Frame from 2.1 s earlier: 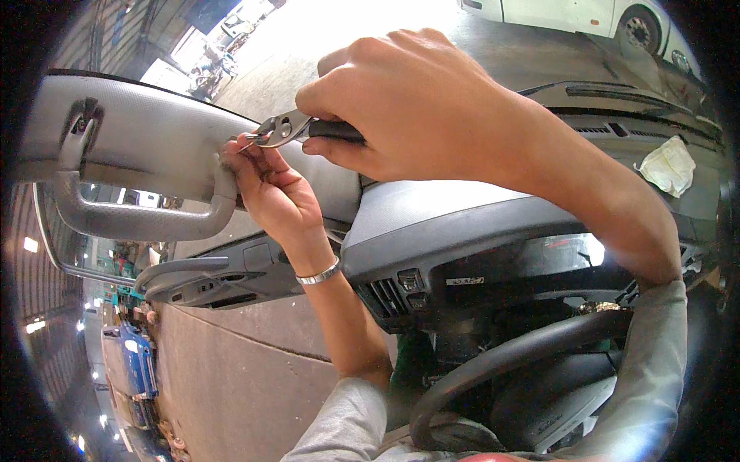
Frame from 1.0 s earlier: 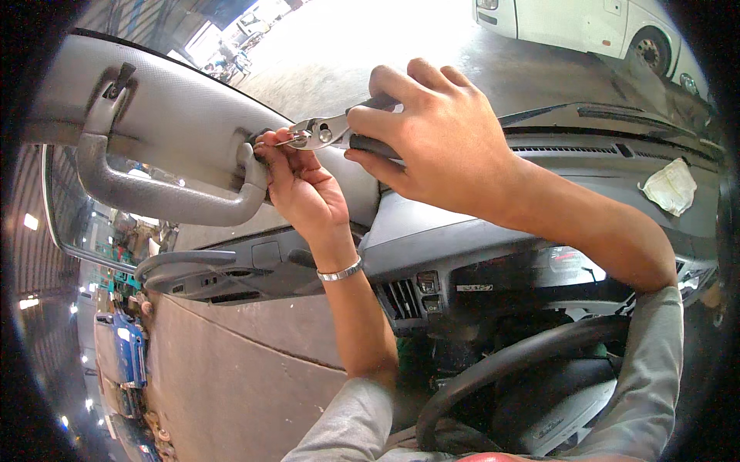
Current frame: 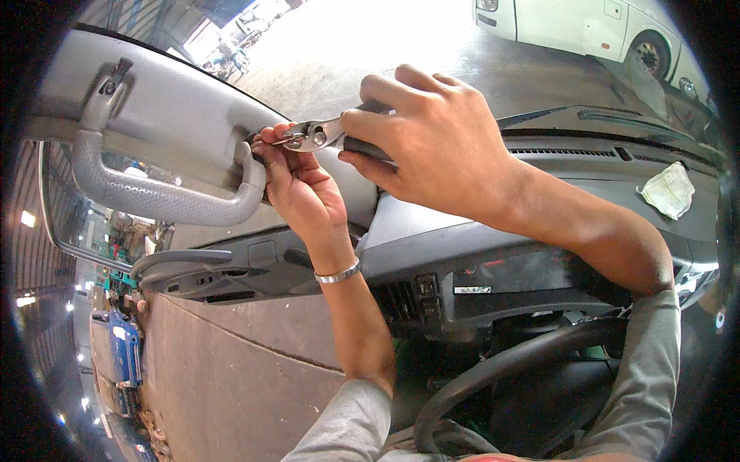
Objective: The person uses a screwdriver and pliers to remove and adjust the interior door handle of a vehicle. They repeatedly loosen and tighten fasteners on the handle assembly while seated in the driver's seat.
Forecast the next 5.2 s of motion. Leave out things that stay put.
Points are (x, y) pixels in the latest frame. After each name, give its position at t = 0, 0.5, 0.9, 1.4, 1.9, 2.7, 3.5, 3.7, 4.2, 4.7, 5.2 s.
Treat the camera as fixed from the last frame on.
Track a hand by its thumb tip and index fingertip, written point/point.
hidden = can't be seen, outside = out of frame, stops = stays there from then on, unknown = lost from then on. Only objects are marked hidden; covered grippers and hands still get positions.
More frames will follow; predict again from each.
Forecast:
slip-joint pliers with black grips: (336, 133) (332, 132) (323, 134) (309, 137) (308, 135) hidden hidden (340, 122) (359, 120) (406, 123) (368, 127)
L-shaped metal hex key: (279, 142) (277, 143) (279, 143) (277, 141) (276, 138) hidden (279, 127) (281, 127) (285, 127) (283, 124) (297, 135)
left hand: (254, 153)/(265, 134) (258, 151)/(263, 133) (256, 151)/(267, 133) (256, 149)/(258, 136) (252, 144)/(259, 130) (258, 154)/(253, 127) (257, 145)/(265, 125) (261, 142)/(267, 119) (264, 138)/(276, 120) (261, 138)/(271, 118) (261, 142)/(266, 117)
right hand: (360, 153)/(365, 129) (357, 146)/(370, 121) (362, 138)/(355, 106) (352, 138)/(361, 127) (363, 141)/(365, 133) (374, 152)/(370, 126) (362, 130)/(360, 113) (372, 123)/(370, 111) (387, 126)/(383, 113) (445, 129)/(440, 115) (405, 129)/(402, 113)

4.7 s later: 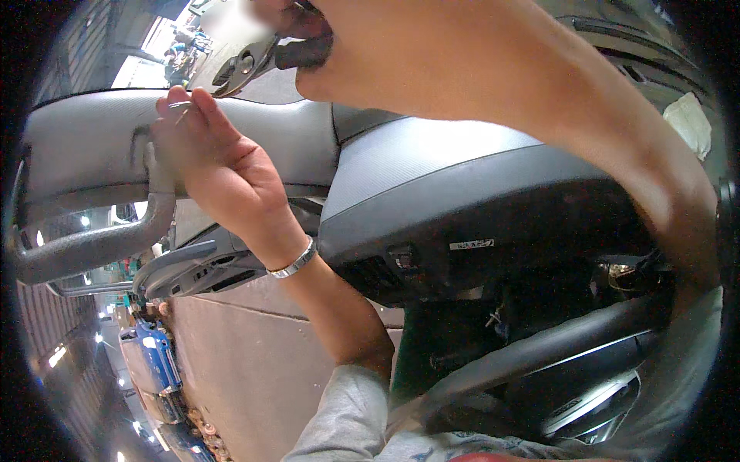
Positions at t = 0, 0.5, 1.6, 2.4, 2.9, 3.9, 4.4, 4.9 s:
slip-joint pliers with black grips: (272, 55) (229, 85) (208, 113) (223, 98) (224, 87) (332, 54) (298, 77) (218, 88)
L-shaped metal hex key: (179, 115) (177, 127) (172, 138) (176, 132) (175, 129) (200, 123) (251, 144) (240, 131)
left hand: (161, 141)/(163, 115) (164, 145)/(163, 115) (162, 151)/(164, 121) (162, 144)/(165, 119) (166, 142)/(163, 124) (184, 141)/(181, 119) (210, 134)/(219, 114) (155, 137)/(177, 88)
right hand: (341, 42)/(330, 23) (282, 65)/(276, 45) (251, 99)/(249, 59) (276, 85)/(283, 71) (283, 88)/(290, 79) (316, 73)/(315, 68) (280, 83)/(278, 74) (231, 119)/(241, 100)

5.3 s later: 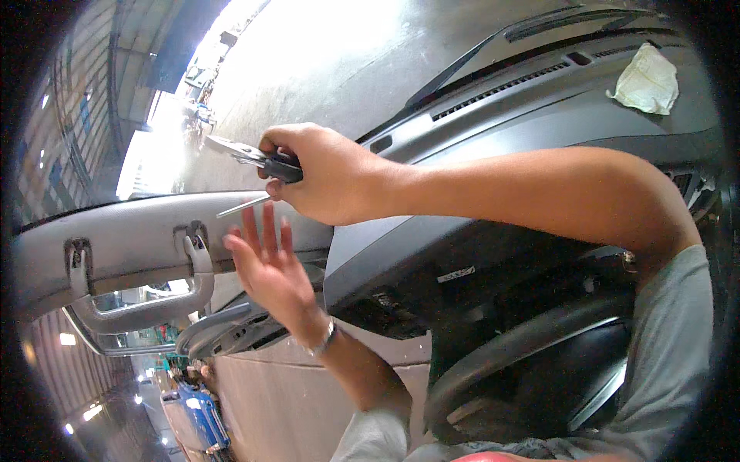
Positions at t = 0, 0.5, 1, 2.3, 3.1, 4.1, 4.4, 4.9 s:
slip-joint pliers with black grips: (261, 159) (304, 174) (300, 171) (174, 166) (175, 231) (162, 187) (222, 174) (263, 160)
L-shaped metal hex key: (243, 207) (280, 216) (278, 215) (198, 190) hidden hidden (200, 212) (204, 224)
left hand: (224, 239)/(239, 217) (106, 318)/(127, 284) (110, 309)/(132, 279) (203, 209)/(212, 142) (182, 224)/(185, 181) (194, 220)/(195, 193) (192, 220)/(198, 217) (186, 238)/(196, 225)
right hand: (275, 188)/(273, 167) (301, 200)/(307, 183) (303, 202)/(305, 185) (206, 165)/(177, 157) (199, 232)/(192, 220) (182, 223)/(185, 182) (246, 186)/(238, 146) (283, 170)/(293, 145)

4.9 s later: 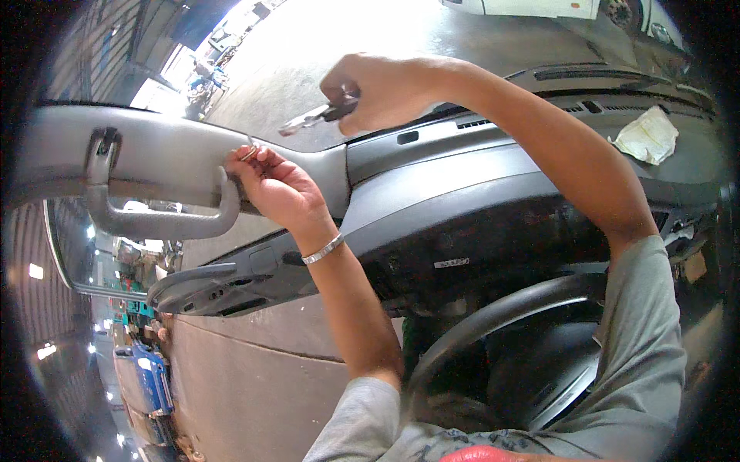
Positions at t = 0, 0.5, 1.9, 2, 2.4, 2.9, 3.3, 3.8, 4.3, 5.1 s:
slip-joint pliers with black grips: (327, 112) (301, 118) (298, 123) (297, 122) (300, 119) (300, 108) (290, 113) (312, 104) (350, 91) (340, 101)
L-shaped metal hex key: (245, 156) (246, 154) (252, 151) (253, 150) (253, 150) (256, 145) (250, 148) (257, 142) (264, 139) (266, 140)
left hand: (223, 164)/(238, 154) (224, 164)/(236, 151) (232, 156)/(240, 146) (235, 155)/(244, 146) (237, 154)/(241, 149) (248, 145)/(241, 147) stops
right hand: (343, 125)/(356, 108) (327, 129)/(340, 109) (315, 129)/(313, 110) (312, 128)/(310, 108) (309, 124)/(305, 106) (301, 123)/(327, 106) (309, 129)/(323, 119) (337, 129)/(337, 118) (378, 96)/(345, 71) (369, 121)/(367, 109)

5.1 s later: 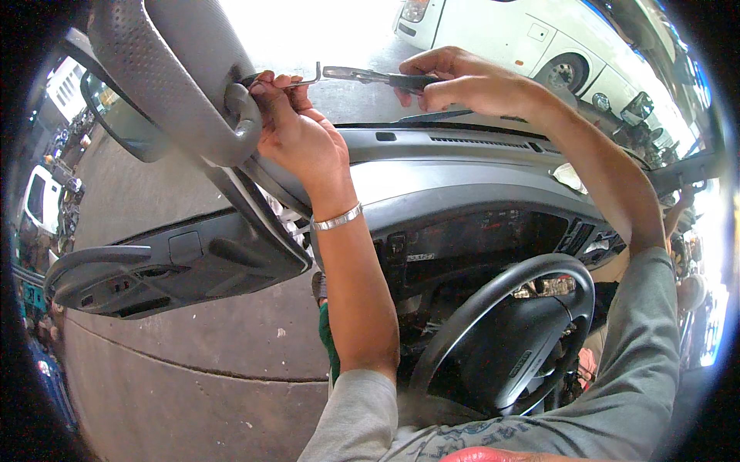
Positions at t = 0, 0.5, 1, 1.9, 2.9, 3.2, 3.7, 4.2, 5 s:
slip-joint pliers with black grips: (387, 79) (375, 76) (380, 81) (369, 83) (370, 89) (369, 87) (366, 92) (367, 83) (359, 80)
right hand: (421, 106)/(401, 96) (398, 102)/(381, 83) (410, 105)/(390, 78) (374, 103)/(377, 89) (383, 102)/(393, 102) (371, 109)/(385, 103) (378, 114)/(366, 112) (403, 113)/(373, 109) (385, 112)/(372, 100)

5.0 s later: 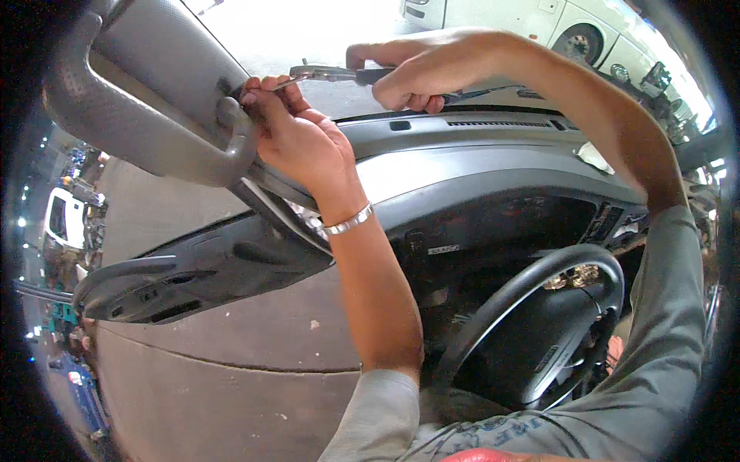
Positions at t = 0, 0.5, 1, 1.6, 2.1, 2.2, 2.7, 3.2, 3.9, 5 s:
slip-joint pliers with black grips: (355, 75) (386, 81) (368, 64) (350, 54) (354, 58) (355, 58) (350, 58) (355, 54) (349, 65) (344, 73)
left hand: (259, 85)/(256, 82) (236, 96)/(253, 89) (250, 90)/(259, 80) (256, 88)/(255, 82) (263, 87)/(255, 81) (259, 90)/(254, 82) (262, 86)/(258, 77) (245, 89)/(259, 78) (248, 95)/(258, 81) (254, 94)/(259, 85)
right hand: (387, 107)/(373, 94) (411, 110)/(395, 88) (412, 60)/(400, 64) (389, 63)/(375, 58) (392, 69)/(381, 62) (390, 62)/(379, 64) (388, 64)/(375, 59) (376, 73)/(368, 54) (376, 56)/(352, 44) (327, 109)/(380, 77)

